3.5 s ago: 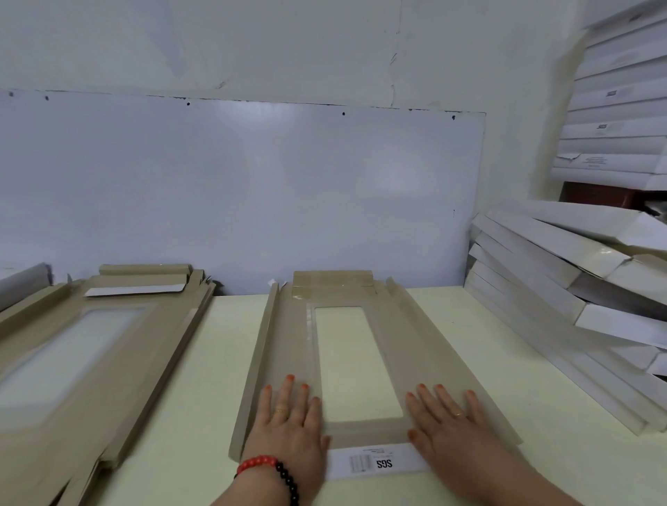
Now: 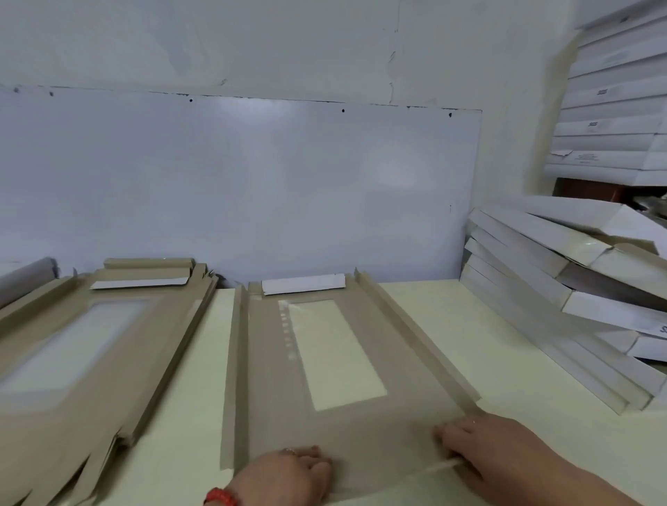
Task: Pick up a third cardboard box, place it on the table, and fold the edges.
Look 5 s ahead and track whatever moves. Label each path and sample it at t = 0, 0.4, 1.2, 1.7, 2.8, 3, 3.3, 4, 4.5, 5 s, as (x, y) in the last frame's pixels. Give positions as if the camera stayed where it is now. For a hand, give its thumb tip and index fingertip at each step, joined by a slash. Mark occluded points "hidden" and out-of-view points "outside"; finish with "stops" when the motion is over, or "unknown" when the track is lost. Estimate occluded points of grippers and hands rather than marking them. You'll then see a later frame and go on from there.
cardboard box with clear window: (339, 360) (353, 361) (351, 362) (351, 364) (351, 368) stops
left hand: (345, 462)/(356, 450) (302, 434)/(295, 428) (350, 423)/(352, 392) (318, 430)/(324, 383) (350, 461)/(356, 414) (346, 448)/(349, 403) (310, 442)/(313, 403) (322, 439)/(327, 434) (316, 447)/(329, 402) (305, 448)/(306, 406)
right hand: (448, 469)/(443, 453) (438, 434)/(436, 415) (368, 415)/(358, 379) (415, 417)/(397, 381) (372, 483)/(368, 451) (362, 472)/(350, 440) (434, 449)/(421, 419) (393, 439)/(389, 425) (365, 422)/(363, 388) (442, 422)/(416, 388)

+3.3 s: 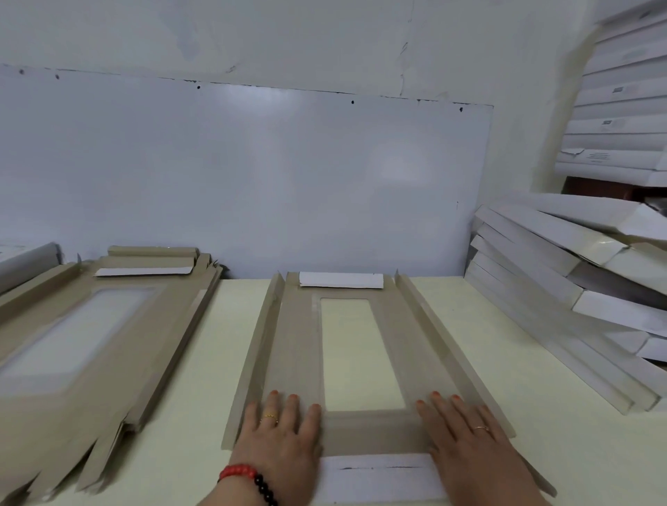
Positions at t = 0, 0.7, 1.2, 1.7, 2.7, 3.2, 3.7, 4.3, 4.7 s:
left hand: (316, 433)/(318, 394) (328, 430)/(333, 426) (321, 438)/(334, 394) (310, 438)/(311, 397) (255, 499)/(230, 423) (242, 408)/(256, 433) (280, 420)/(284, 422) (289, 411)/(296, 419) (254, 453)/(285, 471)
right hand: (441, 444)/(427, 413) (399, 432)/(394, 418) (370, 414)/(368, 381) (448, 417)/(421, 382) unknown

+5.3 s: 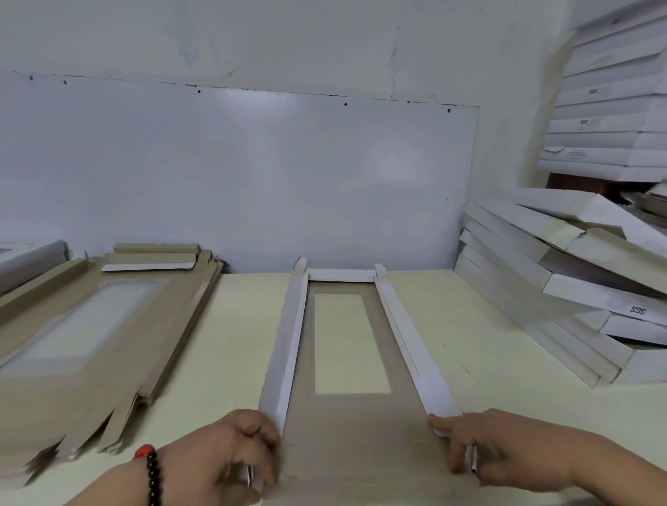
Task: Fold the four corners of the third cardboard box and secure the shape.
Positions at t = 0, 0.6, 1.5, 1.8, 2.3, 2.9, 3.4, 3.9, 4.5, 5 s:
left hand: (252, 486)/(272, 488) (278, 476)/(288, 474) (282, 423)/(281, 424) (299, 421)/(290, 431) (289, 430)/(287, 427) (284, 467)/(300, 432) (291, 401)/(289, 394) (307, 426)/(294, 444) (275, 437)/(282, 449) (290, 479)/(296, 457)
right hand: (471, 474)/(455, 478) (468, 479)/(448, 476) (435, 418)/(440, 426) (437, 420)/(441, 429) (450, 423)/(442, 441) (451, 484)/(426, 438) (433, 400)/(431, 391) (423, 429)/(420, 409) (405, 473)/(416, 447) (413, 458)/(427, 443)

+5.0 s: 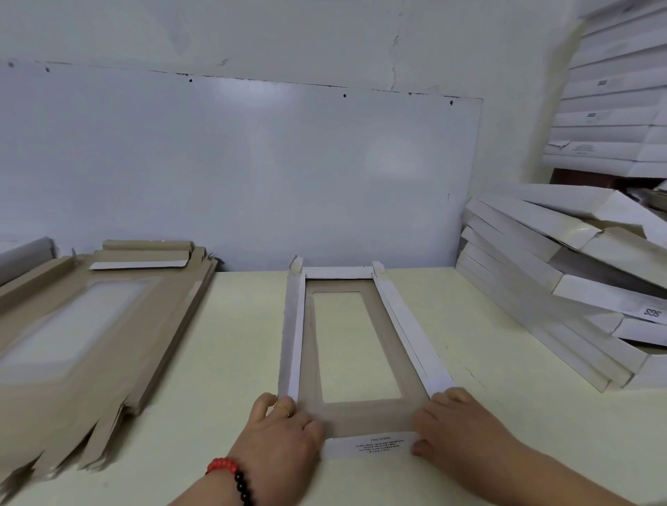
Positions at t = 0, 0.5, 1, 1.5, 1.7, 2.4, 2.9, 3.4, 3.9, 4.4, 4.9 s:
cardboard box with clear window: (352, 347) (352, 347) (349, 349) (349, 350) (348, 350) (347, 349) (343, 350) stops
left hand: (288, 493)/(294, 471) outside/(297, 476) (294, 451)/(304, 431) (276, 432)/(302, 421) (269, 427)/(302, 406) (279, 374)/(298, 361) (272, 394)/(283, 391) (284, 416)/(298, 425) (292, 443)/(293, 443) (298, 444)/(267, 443) (308, 452)/(301, 447)
right hand: (418, 470)/(433, 454) (426, 433)/(434, 430) (348, 442)/(349, 425) (350, 442)/(345, 423) (350, 443)/(344, 434) (358, 441)/(342, 431) (354, 438)/(342, 429) (350, 449)/(344, 439) (352, 445)/(343, 435) (352, 451)/(349, 437) outside/(359, 493)

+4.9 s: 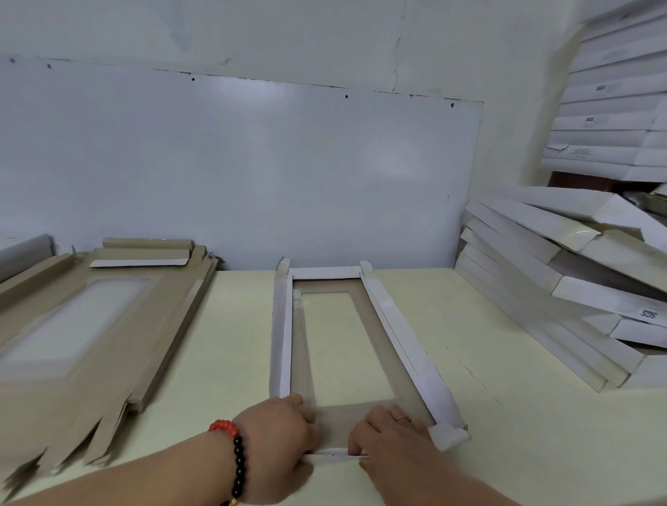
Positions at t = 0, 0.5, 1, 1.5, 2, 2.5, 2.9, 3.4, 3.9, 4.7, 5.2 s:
left hand: (311, 449)/(304, 445) (334, 435)/(339, 424) (346, 436)/(360, 424) (409, 450)/(396, 410) (413, 489)/(389, 451) (414, 472)/(387, 462) (388, 487)/(384, 460) outside/(383, 477) (379, 422)/(402, 417) (406, 437)/(391, 410) (417, 466)/(415, 389)
right hand: outside/(362, 490) (410, 487)/(415, 463) (438, 402)/(392, 405) (412, 429)/(403, 425) (408, 452)/(400, 424) (412, 454)/(401, 424) (415, 436)/(388, 421) (411, 443)/(394, 424) (422, 434)/(426, 436) (411, 419)/(395, 434) (415, 435)/(399, 444)

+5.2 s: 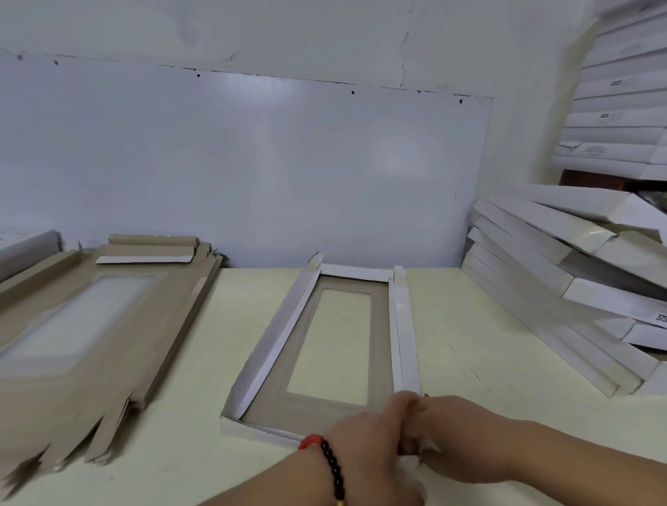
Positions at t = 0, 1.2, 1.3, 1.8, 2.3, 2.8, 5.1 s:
cardboard box with clear window: (336, 345) (378, 344) (383, 344) (369, 339) (389, 346) (353, 340) (362, 338)
left hand: (421, 472)/(420, 392) (343, 403)/(345, 399) (333, 399)/(334, 400) (275, 354)/(286, 359) (376, 399)/(384, 395) (289, 360)/(307, 356) (332, 443)/(312, 430)
right hand: (419, 439)/(402, 447) (389, 441)/(395, 420) (380, 410)/(381, 399) (438, 389)/(436, 389) (389, 417)/(410, 421) (520, 416)/(473, 399) (503, 430)/(453, 425)

